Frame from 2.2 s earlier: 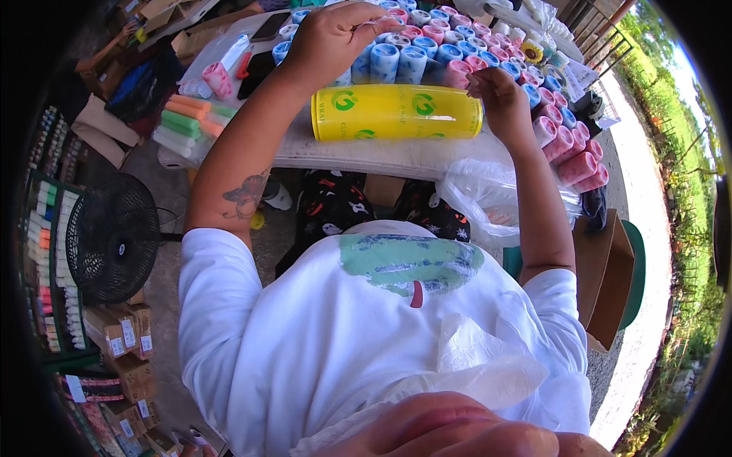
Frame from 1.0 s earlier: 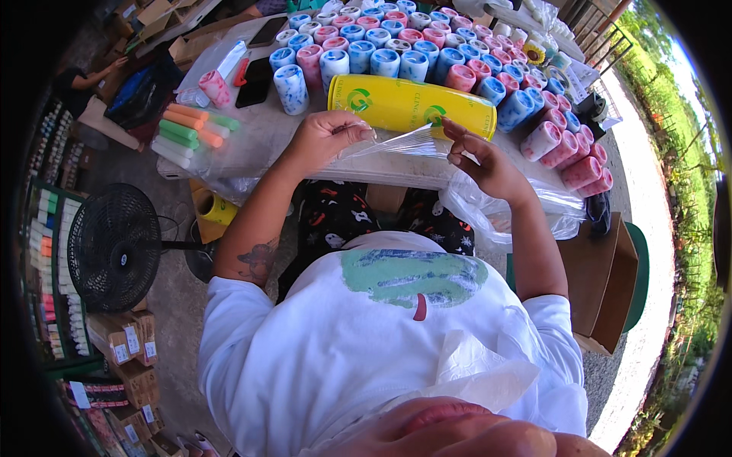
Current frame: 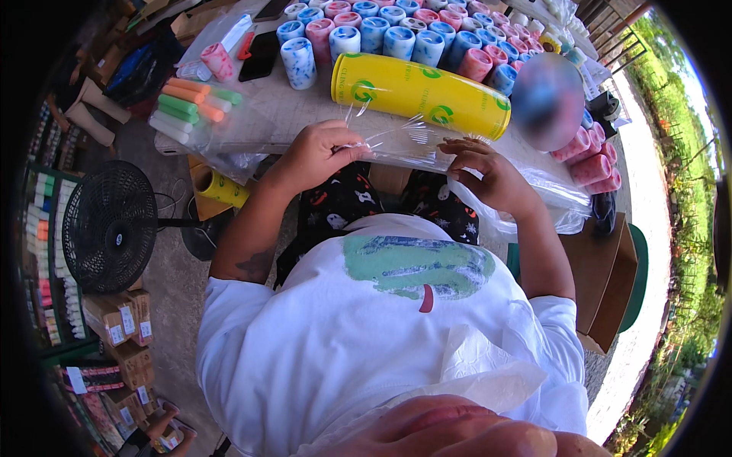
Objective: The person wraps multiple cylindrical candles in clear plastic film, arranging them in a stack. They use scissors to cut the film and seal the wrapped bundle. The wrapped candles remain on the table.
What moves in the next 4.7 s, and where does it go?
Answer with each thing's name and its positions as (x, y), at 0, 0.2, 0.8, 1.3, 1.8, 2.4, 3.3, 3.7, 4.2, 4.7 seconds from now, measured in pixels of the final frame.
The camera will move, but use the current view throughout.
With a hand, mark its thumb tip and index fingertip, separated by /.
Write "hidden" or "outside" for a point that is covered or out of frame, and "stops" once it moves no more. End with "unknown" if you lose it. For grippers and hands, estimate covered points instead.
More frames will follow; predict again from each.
yellow roll of cling film: (421, 94) (420, 102) (415, 109) (416, 93) (414, 85) stops
blue marbled candle: (428, 48) (428, 48) (428, 48) (428, 48) (428, 48) (429, 45) (469, 17) (399, 121) (403, 120) (406, 122)
left hand: (366, 155)/(365, 146) (357, 195)/(358, 183) (342, 204)/(353, 188) (430, 192)/(454, 185) (435, 187)/(461, 184) (442, 192)/(463, 186) (447, 193)/(463, 188) (451, 190)/(466, 171) (449, 194)/(460, 168) (436, 190)/(458, 183)
right hand: (457, 178)/(455, 173) (460, 191)/(452, 181) (408, 130)/(405, 75) (408, 125)/(403, 61) (405, 110)/(403, 48) (422, 54)/(440, 28) (483, 13)/(491, 4) (398, 151)/(393, 104) (396, 144)/(391, 105) (445, 84)/(452, 50)

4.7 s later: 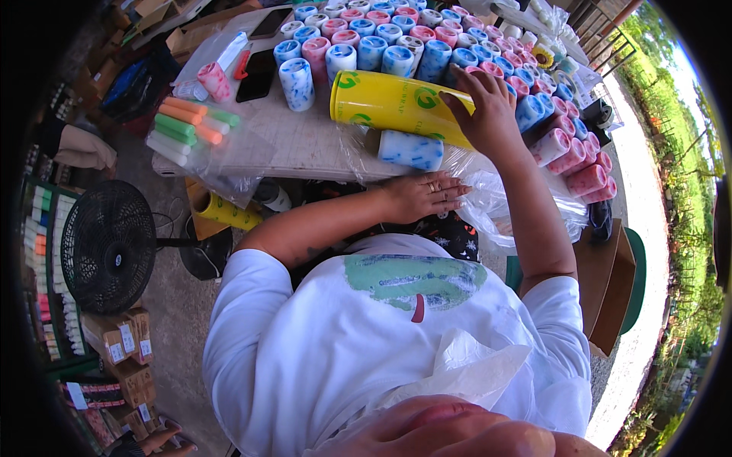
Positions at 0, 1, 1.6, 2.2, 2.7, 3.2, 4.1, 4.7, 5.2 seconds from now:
blue marbled candle: (411, 150) (411, 150) (411, 150) (411, 150) (411, 150) (411, 150) (411, 150) (412, 141) (418, 135)
pink marbled candle: (474, 75) (470, 75) (396, 179) (402, 171) (459, 62) (435, 54) stops
white candle with dark specks: (411, 50) (411, 50) (411, 50) (411, 50) (411, 50) (414, 51) (396, 179) (402, 177) (406, 164)
left hand: (436, 210)/(457, 201) (438, 210)/(457, 201) (438, 206)/(454, 199) (439, 209)/(453, 201) (441, 210)/(458, 203) (445, 212)/(462, 205) (431, 213)/(444, 203) (440, 235)/(451, 223) (413, 173)/(416, 139)
right hand: (443, 104)/(450, 70) (477, 74)/(482, 57) (403, 195)/(394, 151) (401, 184)/(398, 143) (450, 58)/(459, 34) (428, 57)/(418, 29) (401, 195)/(389, 165) (402, 197)/(396, 160) (399, 187)/(395, 150)

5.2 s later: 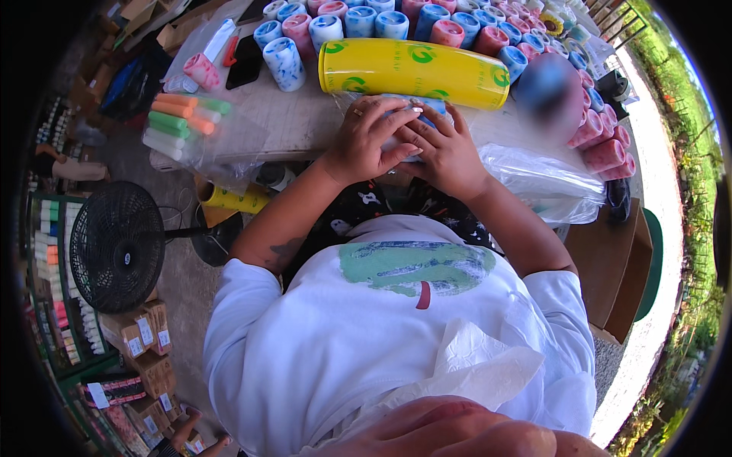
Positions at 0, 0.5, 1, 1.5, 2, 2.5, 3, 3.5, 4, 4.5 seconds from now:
yellow roll of cling film: (414, 71) (414, 71) (407, 54) (415, 59) stops
blue marbled candle: (416, 107) (416, 87) (411, 90) stops
white candle with dark specks: (406, 139) (404, 117) (415, 121) (417, 122) (418, 123) (418, 123) (422, 129) (416, 131) (412, 125) (400, 121)
left hand: (414, 148)/(415, 112) (419, 141)/(415, 87) (416, 137)/(416, 91) (416, 131)/(420, 96) (417, 129)/(419, 101) (414, 142)/(416, 99) (418, 145)/(420, 101) (394, 170)/(382, 135) (380, 163)/(383, 153) (388, 155)/(394, 140)
right hand: (402, 163)/(394, 125) (406, 138)/(394, 104) (443, 60)/(444, 54) (457, 140)/(450, 129) (468, 162)/(464, 151) (454, 146)/(453, 139) (462, 163)/(457, 151) (431, 151)/(428, 111) (426, 136)/(429, 104) (410, 139)/(409, 105)

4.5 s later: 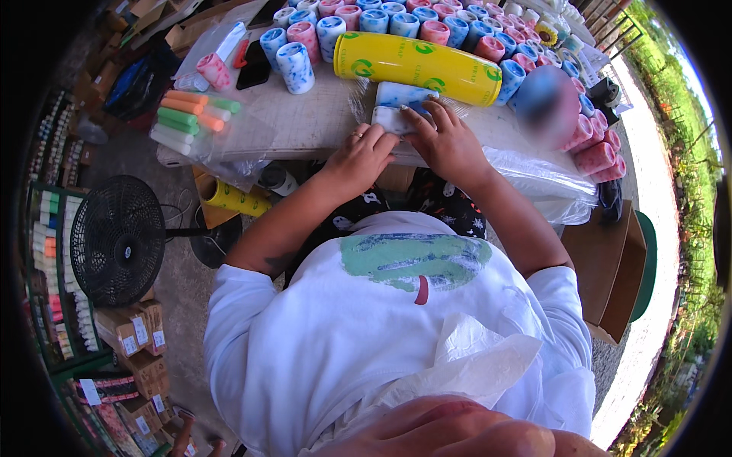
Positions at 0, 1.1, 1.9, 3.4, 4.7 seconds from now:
blue marbled candle: (407, 97) (407, 97) (404, 135) (406, 156) (407, 157)
pink marbled candle: (435, 32) (435, 32) (435, 32) (402, 87) (413, 99)
white candle with dark specks: (403, 120) (412, 74) (409, 125) stops
left hand: (389, 156)/(395, 142) (388, 155)/(394, 150) (395, 161)/(396, 160) (401, 189)/(405, 173) (396, 185)/(398, 181)
right hand: (410, 141)/(409, 109) (428, 103)/(433, 66) (428, 86)/(424, 72) (398, 105)/(384, 69) (420, 118)/(415, 92)

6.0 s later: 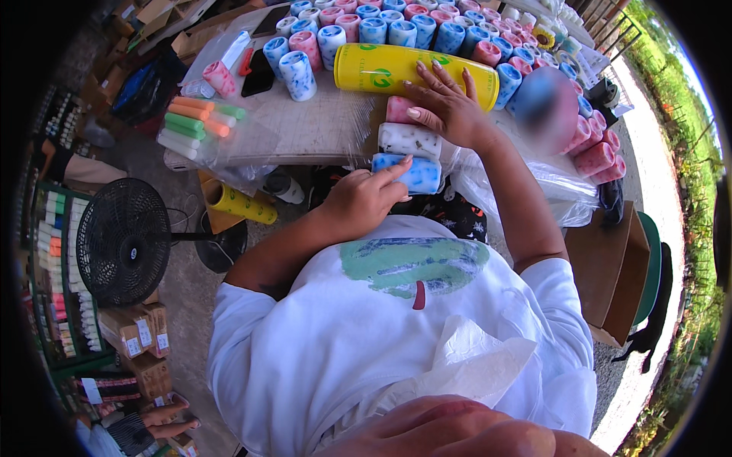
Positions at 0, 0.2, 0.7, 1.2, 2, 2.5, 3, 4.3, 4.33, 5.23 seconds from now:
blue marbled candle: (406, 174) (405, 179) (408, 189) (406, 187) (410, 163) (412, 158) (407, 152) (399, 149) stops
pink marbled candle: (414, 112) (412, 123) (412, 123) (412, 123) (415, 103) (426, 103) (420, 99) (415, 100) (414, 101) (400, 92)
white candle with dark specks: (409, 141) (409, 141) (409, 141) (408, 155) (412, 130) (411, 128) (411, 127) (403, 124) (402, 124) (401, 119)
left hand: (399, 201)/(397, 195) (399, 206)/(393, 203) (398, 223)/(393, 218) (404, 226)/(406, 219) (406, 227)/(410, 226) (425, 102)/(423, 94) (412, 109)/(411, 100) (418, 110)/(400, 92) (418, 110)/(399, 91) (389, 88)/(375, 86)
right hand: (412, 114)/(410, 82) (410, 91)/(408, 59) (413, 79)/(405, 46) (415, 138)/(406, 116) (407, 167)/(396, 134) (424, 145)/(405, 134) (422, 152)/(436, 113) (409, 129)/(426, 113) (410, 127)/(424, 113) (400, 104)/(405, 96)

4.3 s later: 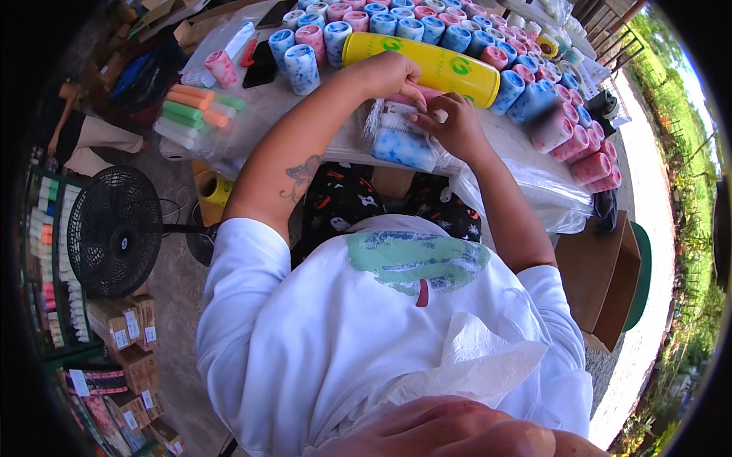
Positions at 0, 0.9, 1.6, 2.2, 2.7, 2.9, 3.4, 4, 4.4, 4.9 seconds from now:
pink marbled candle: (419, 97) (406, 88) (404, 87) (404, 87) (404, 87) (404, 87) (404, 87) (404, 87) (404, 87) hidden
left hand: (419, 107)/(402, 87) (392, 83)/(377, 80) (376, 75)/(373, 79) (380, 71)/(377, 70) (385, 76)/(381, 75) (386, 75)/(381, 74) (382, 78)/(379, 79) (377, 84)/(371, 86) (383, 79)/(375, 67) (449, 151)/(416, 68)
right hand: (410, 123)/(425, 110) (401, 99)/(407, 92) (408, 92)/(411, 85) (409, 89)/(413, 83) (413, 87)/(417, 84) (417, 90)/(423, 90) (407, 93)/(415, 86) (406, 89)/(405, 76) (404, 89)/(404, 80) (417, 94)/(410, 62)

